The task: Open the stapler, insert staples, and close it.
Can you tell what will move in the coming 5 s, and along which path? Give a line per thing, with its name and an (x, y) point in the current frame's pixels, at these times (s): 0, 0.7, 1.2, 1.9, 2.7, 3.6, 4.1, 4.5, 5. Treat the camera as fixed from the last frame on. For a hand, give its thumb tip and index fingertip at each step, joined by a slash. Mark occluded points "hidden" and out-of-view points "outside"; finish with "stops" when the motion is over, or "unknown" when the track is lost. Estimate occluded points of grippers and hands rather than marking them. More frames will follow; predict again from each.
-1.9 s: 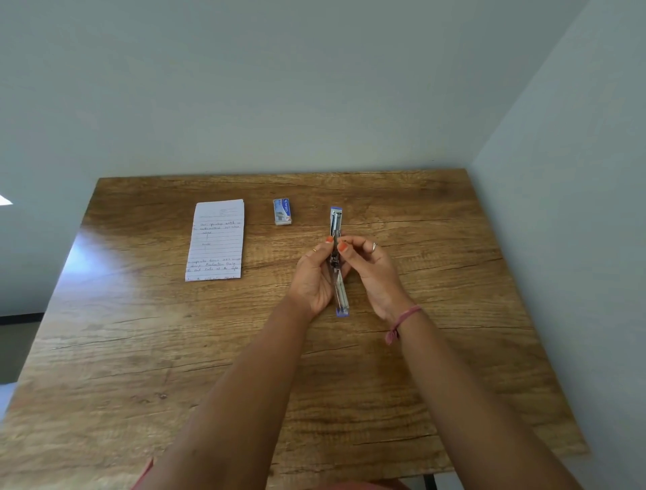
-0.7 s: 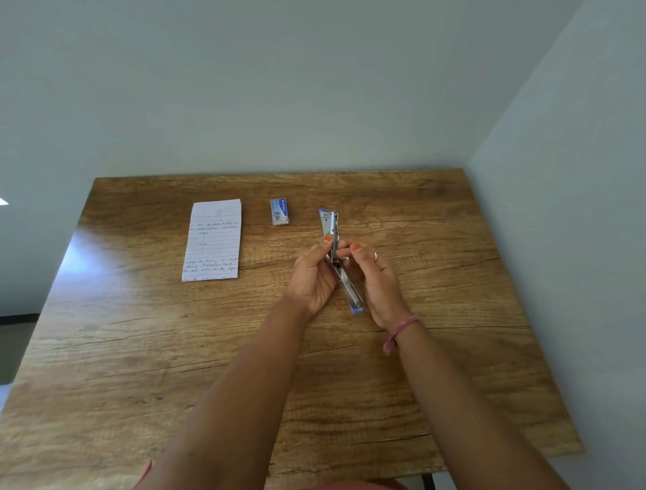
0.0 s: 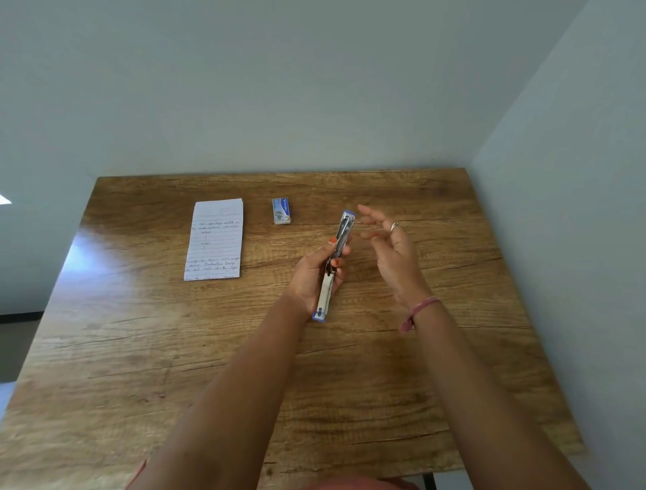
silver stapler with blue tips: (332, 266) (329, 264) (329, 263) (328, 264) (327, 264) (328, 277) (335, 256) stops
left hand: (336, 242)/(351, 240) (333, 239)/(350, 236) (331, 239)/(347, 236) (332, 239)/(348, 237) (331, 240)/(348, 237) (333, 249)/(353, 252) (350, 272)/(339, 245) (336, 259)/(332, 253) (337, 263)/(336, 257)
right hand: (372, 235)/(356, 207) (382, 227)/(368, 190) (374, 233)/(352, 209) (363, 226)/(356, 191) (359, 244)/(342, 220) (343, 234)/(333, 222) (344, 231)/(342, 209) (349, 240)/(350, 203) (389, 247)/(377, 197)

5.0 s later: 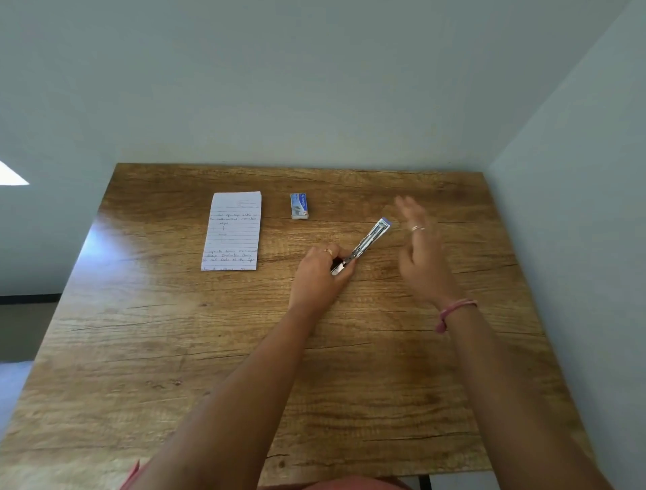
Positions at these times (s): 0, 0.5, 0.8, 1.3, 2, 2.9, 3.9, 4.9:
left hand: (354, 261)/(353, 254) (353, 261)/(349, 257) stops
right hand: (408, 248)/(399, 196) (398, 251)/(380, 203) (404, 243)/(406, 185) (403, 254)/(372, 209) (410, 246)/(415, 183) (408, 255)/(385, 199) (404, 254)/(372, 214) (405, 247)/(394, 205)

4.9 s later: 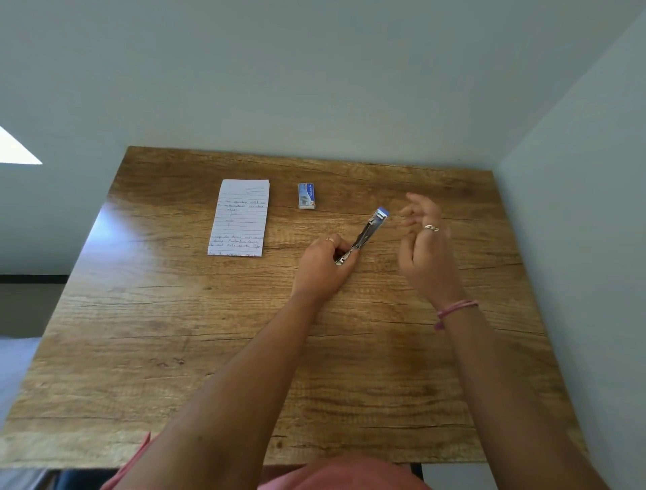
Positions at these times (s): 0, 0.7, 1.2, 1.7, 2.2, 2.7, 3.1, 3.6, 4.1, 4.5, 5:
right hand: (410, 240)/(402, 197) (381, 222)/(378, 217) (373, 216)/(368, 226) (370, 216)/(369, 211) (370, 213)/(363, 217) (386, 231)/(404, 200) (403, 228)/(415, 188) (392, 236)/(368, 200) (390, 234)/(362, 211) (394, 229)/(395, 169) (389, 234)/(371, 192)

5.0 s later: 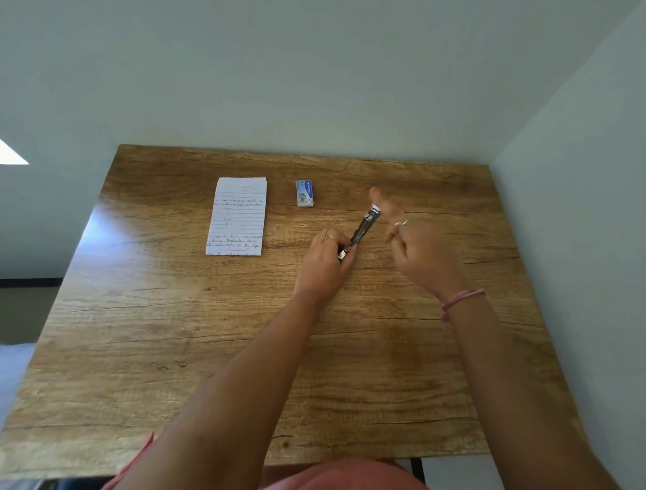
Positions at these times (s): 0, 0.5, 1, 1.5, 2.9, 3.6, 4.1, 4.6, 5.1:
left hand: (354, 246)/(348, 246) (356, 245)/(348, 244) (357, 246)/(350, 245) (358, 245)/(350, 246) (358, 245)/(349, 248) (357, 245)/(349, 247) (356, 244)/(347, 246) (357, 247)/(352, 243) (354, 250)/(345, 231)
right hand: (391, 230)/(372, 188) (388, 235)/(373, 199) (375, 217)/(376, 214) (372, 213)/(371, 211) (364, 219)/(361, 219) (364, 221)/(366, 207) (377, 241)/(376, 217) (369, 213)/(369, 213) (386, 244)/(387, 236)

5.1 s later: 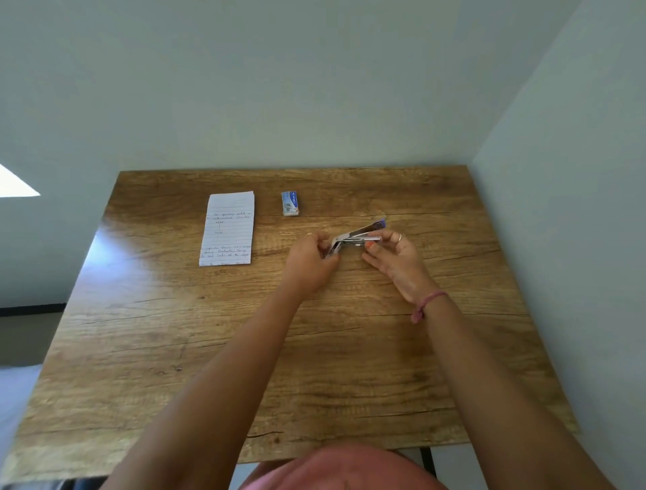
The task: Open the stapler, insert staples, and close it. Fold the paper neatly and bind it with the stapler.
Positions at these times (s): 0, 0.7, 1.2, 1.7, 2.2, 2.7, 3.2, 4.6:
silver stapler with blue tips: (347, 238) (343, 228) (337, 237) (337, 233) (326, 226) (331, 229) (339, 213) (343, 214)
left hand: (337, 252)/(328, 236) (329, 249)/(331, 232) (326, 255)/(327, 238) (326, 246)/(330, 226) (319, 233)/(315, 220) (325, 237)/(320, 221) (320, 202)/(319, 198) (308, 211)/(280, 183)
right hand: (366, 245)/(367, 237) (369, 237)/(371, 222) (366, 246)/(363, 238) (364, 246)/(361, 236) (360, 245)/(356, 231) (371, 223)/(365, 215) (371, 233)/(372, 215) (370, 246)/(378, 224)

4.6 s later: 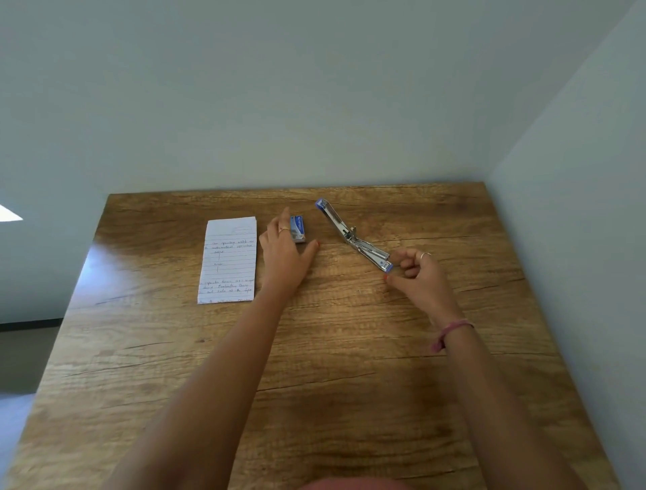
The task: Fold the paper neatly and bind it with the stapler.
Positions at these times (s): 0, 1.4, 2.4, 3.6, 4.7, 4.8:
small blue staple box: (297, 228) (306, 279) (299, 284) (298, 276) stops
left hand: (316, 239)/(284, 207) (303, 294)/(289, 270) (291, 301)/(272, 271) stops
right hand: (384, 276)/(392, 251) (299, 275)/(308, 275) (283, 283)/(289, 285) (285, 279)/(292, 291) stops

